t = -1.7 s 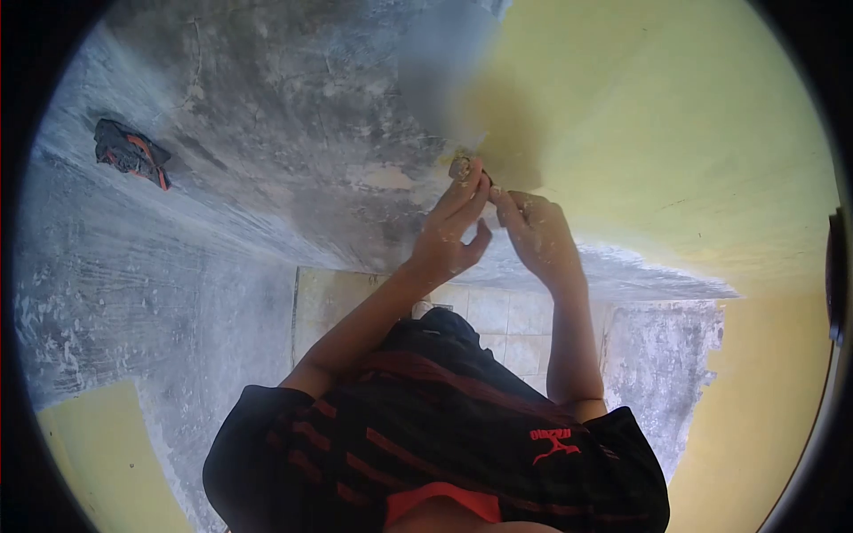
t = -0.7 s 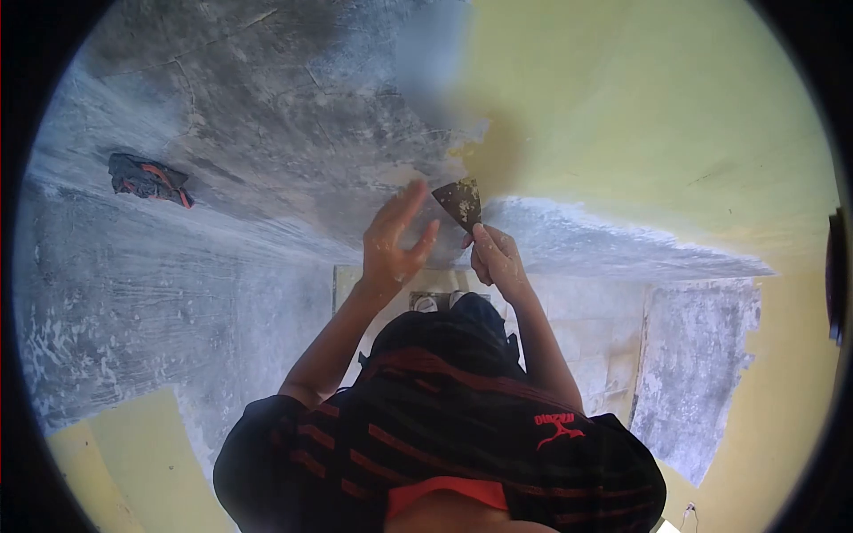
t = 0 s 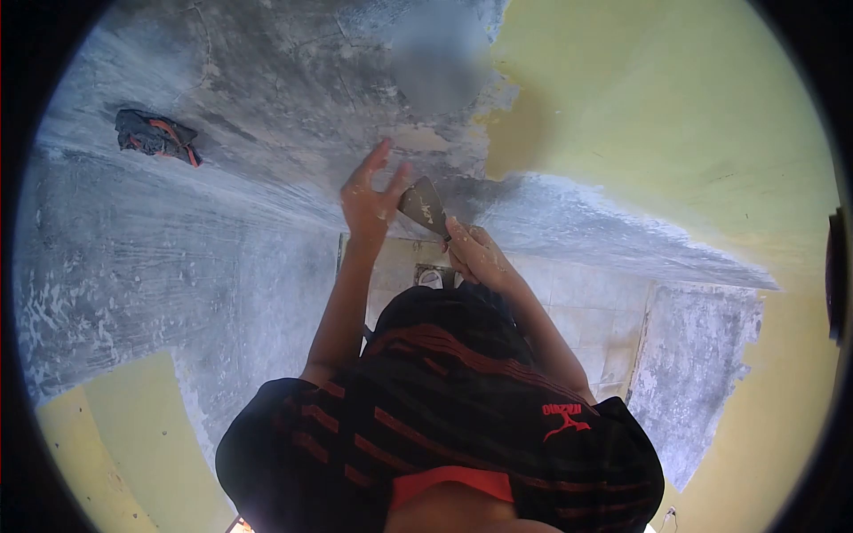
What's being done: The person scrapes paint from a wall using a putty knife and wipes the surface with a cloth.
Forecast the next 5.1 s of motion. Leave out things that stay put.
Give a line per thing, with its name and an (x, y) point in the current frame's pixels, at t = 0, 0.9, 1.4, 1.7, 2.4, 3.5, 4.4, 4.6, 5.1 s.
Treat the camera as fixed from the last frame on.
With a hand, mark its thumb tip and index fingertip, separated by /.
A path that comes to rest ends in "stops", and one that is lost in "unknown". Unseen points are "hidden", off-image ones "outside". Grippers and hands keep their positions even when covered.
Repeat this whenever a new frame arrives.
dark metal putty knife: (431, 217) (469, 170) (469, 162) (469, 159) (469, 160) (466, 154) stops
left hand: (413, 169)/(386, 144) (466, 165)/(468, 165) (464, 151)/(463, 158) (462, 149)/(457, 163) (464, 143)/(466, 152) (459, 134)/(461, 143) (458, 134)/(457, 152) stops
right hand: (454, 216)/(447, 249) (478, 183)/(467, 214) (473, 170)/(463, 203) (469, 172)/(457, 205) (469, 171)/(460, 206) (466, 162)/(453, 196) (461, 165)/(447, 198) stops

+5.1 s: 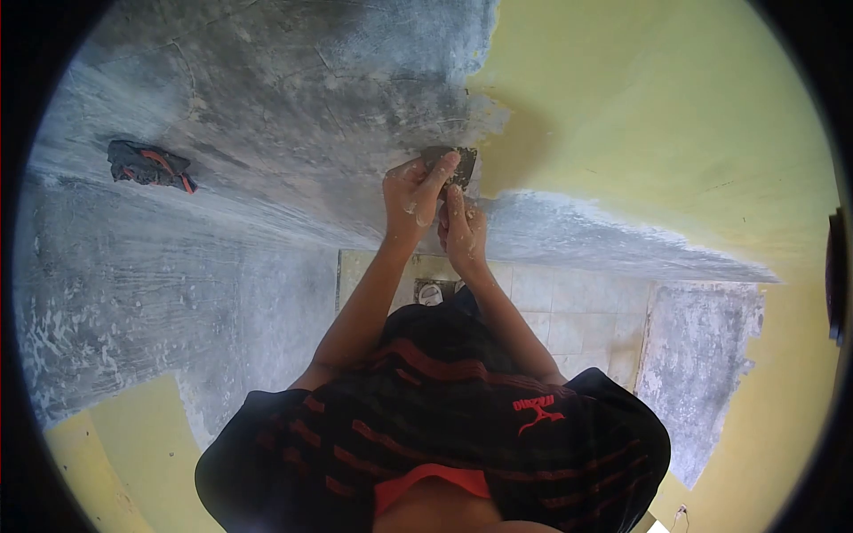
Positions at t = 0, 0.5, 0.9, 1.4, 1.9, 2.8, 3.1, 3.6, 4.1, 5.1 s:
dark metal putty knife: (457, 177) (459, 179) (463, 171) (468, 165) (466, 176) (474, 171) (480, 153) (477, 169) (484, 162) (486, 157)
left hand: (448, 158)/(447, 171) (451, 162)/(451, 170) (452, 154)/(443, 177) (462, 142)/(450, 174) (461, 153)/(459, 166) (469, 146)/(467, 161) (474, 126)/(469, 145) (469, 148)/(469, 156) (470, 142)/(468, 151) (478, 135)/(474, 151)
right hand: (453, 189)/(441, 219) (457, 189)/(450, 226) (458, 183)/(450, 218) (465, 176)/(457, 215) (461, 186)/(456, 227) (467, 180)/(462, 219) (474, 160)/(464, 196) (472, 182)/(464, 220) (477, 175)/(467, 210) (480, 172)/(468, 205)

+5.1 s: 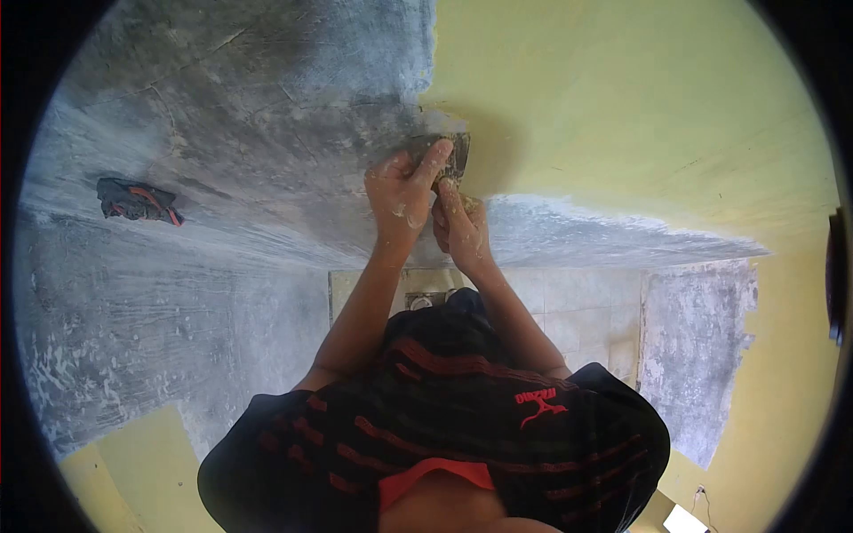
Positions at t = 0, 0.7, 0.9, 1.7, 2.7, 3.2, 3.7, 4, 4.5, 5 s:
dark metal putty knife: (450, 168) (442, 194) (443, 192) (444, 176) (434, 200) (434, 194) stops
left hand: (440, 148)/(438, 163) (439, 176)/(437, 185) (439, 170)/(438, 182) (437, 158)/(432, 175) (428, 182)/(429, 190) (425, 175)/(426, 189) (426, 180)/(428, 181) (426, 174)/(429, 185) (424, 175)/(422, 194) (426, 176)/(429, 184)
right hand: (445, 183)/(438, 216) (443, 204)/(442, 235) (442, 201)/(439, 230) (439, 185)/(434, 213) (429, 211)/(422, 232) (430, 205)/(423, 225) (427, 209)/(424, 238) stops

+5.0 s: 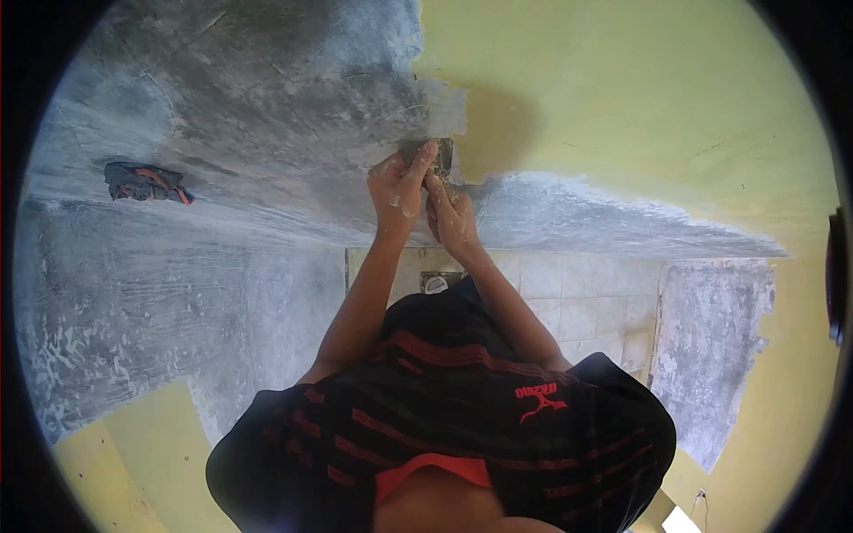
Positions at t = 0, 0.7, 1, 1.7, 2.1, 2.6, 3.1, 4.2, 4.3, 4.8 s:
left hand: (430, 149)/(434, 158) (434, 149)/(432, 165) (440, 140)/(439, 155) (440, 154)/(440, 162) (438, 150)/(438, 163) (437, 135)/(434, 153) (436, 154)/(438, 171) (442, 153)/(445, 172) (438, 149)/(441, 167) (432, 150)/(440, 164)
right hand: (432, 180)/(431, 212) (438, 178)/(433, 206) (440, 170)/(433, 198) (441, 183)/(440, 217) (439, 181)/(440, 217) (441, 162)/(437, 193) (448, 180)/(449, 209) (450, 184)/(448, 213) (451, 181)/(452, 212) (443, 182)/(444, 214)

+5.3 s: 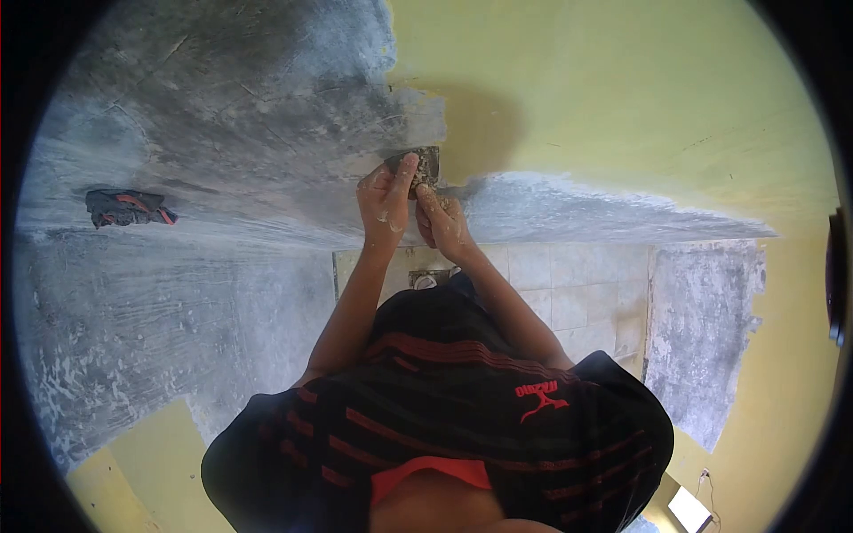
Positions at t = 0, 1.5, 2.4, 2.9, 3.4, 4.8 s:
left hand: (410, 157)/(412, 181) (417, 153)/(420, 171) (419, 169)/(414, 196) (415, 173)/(415, 192) (420, 161)/(417, 188) (419, 162)/(411, 191)
right hand: (421, 189)/(414, 213) (425, 185)/(419, 209) (430, 200)/(429, 228) stops

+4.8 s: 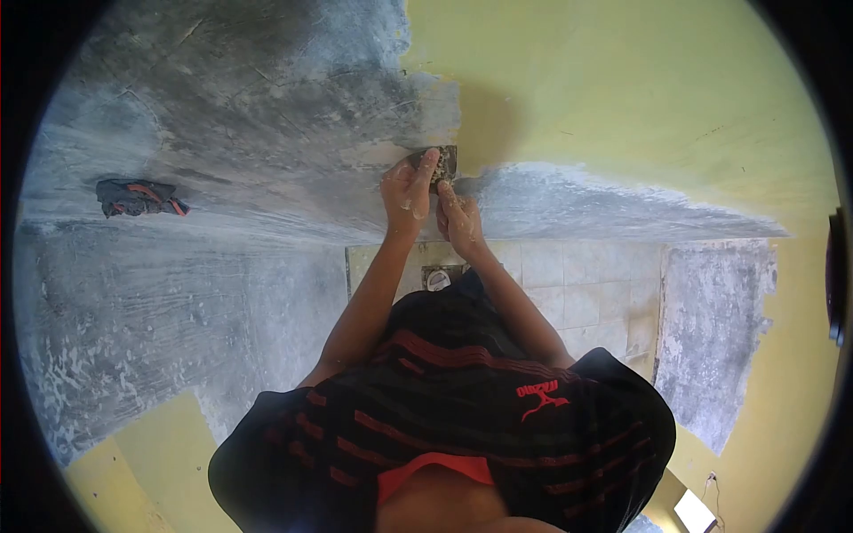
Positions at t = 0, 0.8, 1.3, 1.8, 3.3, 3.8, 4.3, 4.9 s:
dark metal putty knife: (441, 173) (439, 172) (442, 154) (440, 163) (446, 171) (450, 155) (451, 135) (446, 135)
left hand: (433, 151)/(424, 180) (430, 155)/(434, 167) (432, 133)/(434, 158) (430, 137)/(430, 167) (436, 152)/(437, 170) (436, 139)/(434, 153) (437, 111)/(438, 129) (432, 111)/(435, 119)
right hand: (444, 180)/(446, 218) (443, 180)/(445, 217) (441, 165)/(442, 205) (439, 173)/(437, 213) (447, 181)/(455, 218) (448, 165)/(449, 201) (449, 146)/(438, 172) (446, 147)/(442, 187)

